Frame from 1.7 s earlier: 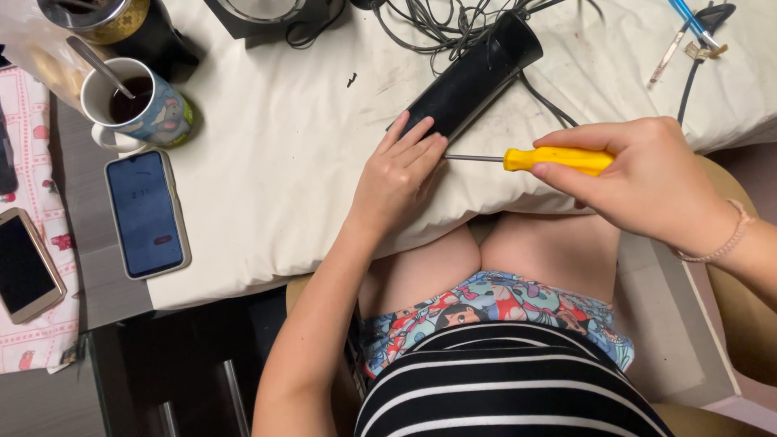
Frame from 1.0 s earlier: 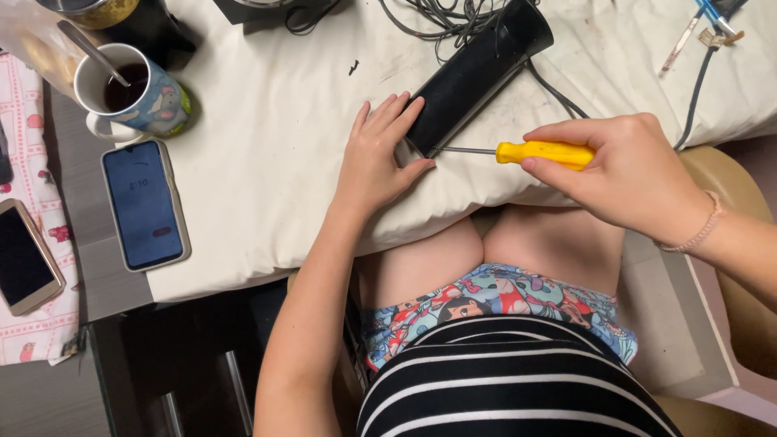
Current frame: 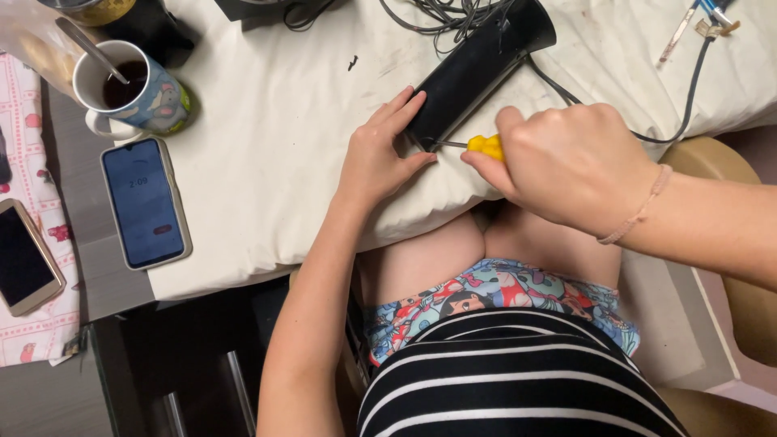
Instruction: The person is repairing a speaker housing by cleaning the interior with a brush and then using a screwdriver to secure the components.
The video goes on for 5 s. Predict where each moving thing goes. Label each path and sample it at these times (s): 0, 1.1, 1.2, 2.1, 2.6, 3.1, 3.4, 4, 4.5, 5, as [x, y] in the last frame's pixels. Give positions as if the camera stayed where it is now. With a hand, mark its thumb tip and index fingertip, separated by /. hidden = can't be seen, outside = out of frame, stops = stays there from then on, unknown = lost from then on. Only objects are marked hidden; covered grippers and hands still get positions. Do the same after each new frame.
yellow-handled screwdriver: [486, 147] [490, 122] [486, 117] [454, 136] [479, 144] [469, 148] [476, 141] [456, 130] [475, 126] [494, 151]
black cylindrical speaker housing: [478, 73] [475, 64] [474, 62] [473, 67] [470, 61] stops
left hand: [432, 159]/[422, 94] [438, 124]/[441, 121] [439, 129]/[438, 110] [428, 145]/[405, 71] [432, 134]/[403, 73] [428, 134]/[400, 74] [424, 143]/[399, 74] stops
right hand: [474, 163]/[530, 147] [489, 121]/[512, 161] [490, 133]/[486, 127] [488, 138]/[489, 136] [504, 177]/[505, 124] [507, 166]/[490, 158] [481, 177]/[546, 148] [464, 169]/[512, 137] [491, 139]/[498, 103] [513, 174]/[531, 156]

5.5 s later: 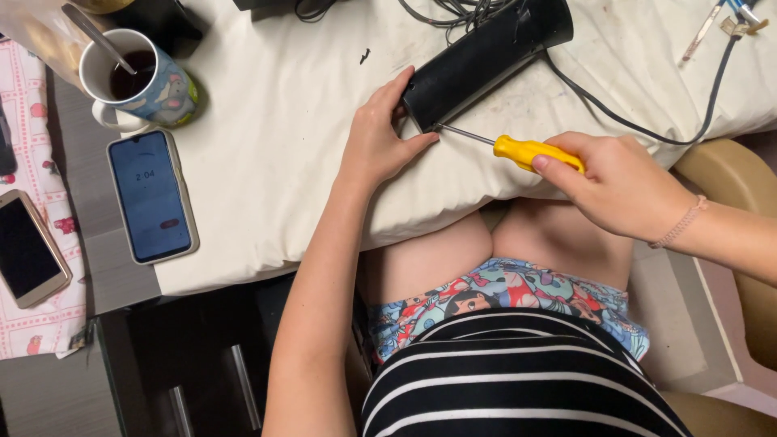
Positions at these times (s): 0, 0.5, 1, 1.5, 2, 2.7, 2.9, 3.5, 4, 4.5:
yellow-handled screwdriver: [515, 149] [513, 146] [548, 140] [548, 142] [547, 142] [535, 139] [544, 140] [545, 140] [554, 136] [553, 130]
left hand: [435, 138]/[411, 68] [434, 138]/[412, 67] [442, 127]/[432, 97] [434, 123]/[436, 117] [438, 125]/[438, 121] [424, 125]/[432, 138] [430, 128]/[438, 137] [431, 127]/[440, 123] stops
right hand: [539, 160]/[541, 175] [536, 167]/[537, 148] [577, 156]/[567, 144] [579, 158]/[568, 145] [579, 157]/[570, 144] [560, 134]/[551, 152] [575, 128]/[571, 160] [571, 142]/[561, 146] [577, 152]/[568, 131] [569, 150]/[562, 119]

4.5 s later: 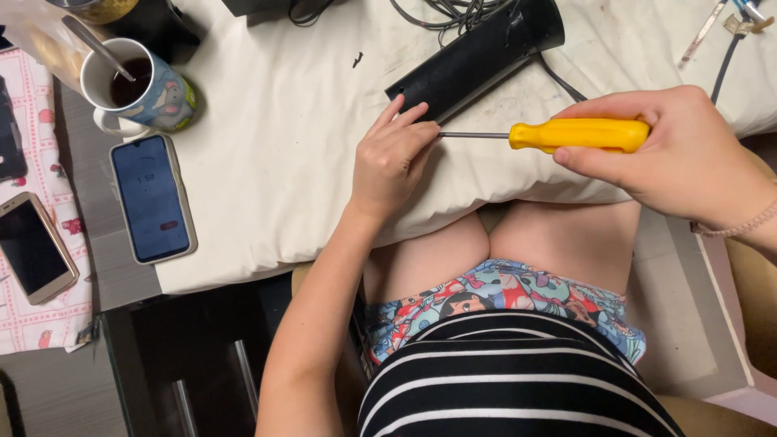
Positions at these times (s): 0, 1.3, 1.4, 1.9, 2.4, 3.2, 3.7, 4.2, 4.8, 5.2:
yellow-handled screwdriver: [546, 136] outside outside outside outside outside [647, 23] [633, 21] outside outside
black cylindrical speaker housing: [478, 61] [482, 14] [485, 12] [490, 4] [492, 2] [499, 13] [500, 15] [502, 5] [504, 4] [508, 5]
left hand: [430, 131]/[435, 133] outside outside outside outside outside outside outside outside outside
right hand: [562, 157]/[556, 125] outside outside outside outside outside [678, 57]/[708, 1] [662, 17]/[659, 42] [681, 26]/outside [701, 31]/outside

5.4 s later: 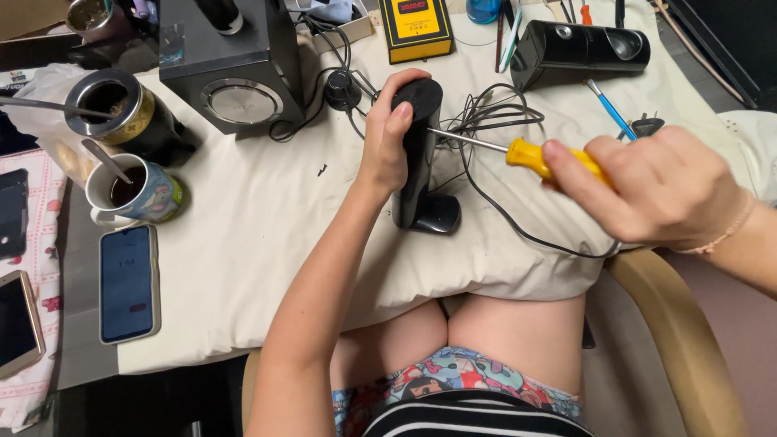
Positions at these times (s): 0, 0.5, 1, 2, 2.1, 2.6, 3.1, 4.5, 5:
yellow-handled screwdriver: [532, 157] [528, 158] [521, 161] [511, 138] [498, 143] [500, 159] [502, 162] [529, 179] [534, 180]
left hand: [408, 106]/[429, 80] [406, 106]/[429, 80] [399, 106]/[425, 80] [400, 102]/[424, 79] [397, 99]/[423, 77] [403, 102]/[425, 77] [405, 109]/[429, 82] [418, 117]/[443, 90] [411, 111]/[438, 85]
right hand: [549, 176]/[561, 141] [556, 163]/[566, 156] [553, 146]/[552, 194] [510, 154]/[540, 157] [507, 162]/[534, 141] [497, 170]/[507, 176] [505, 172]/[515, 152] [524, 164]/[515, 188] [532, 166]/[517, 185]

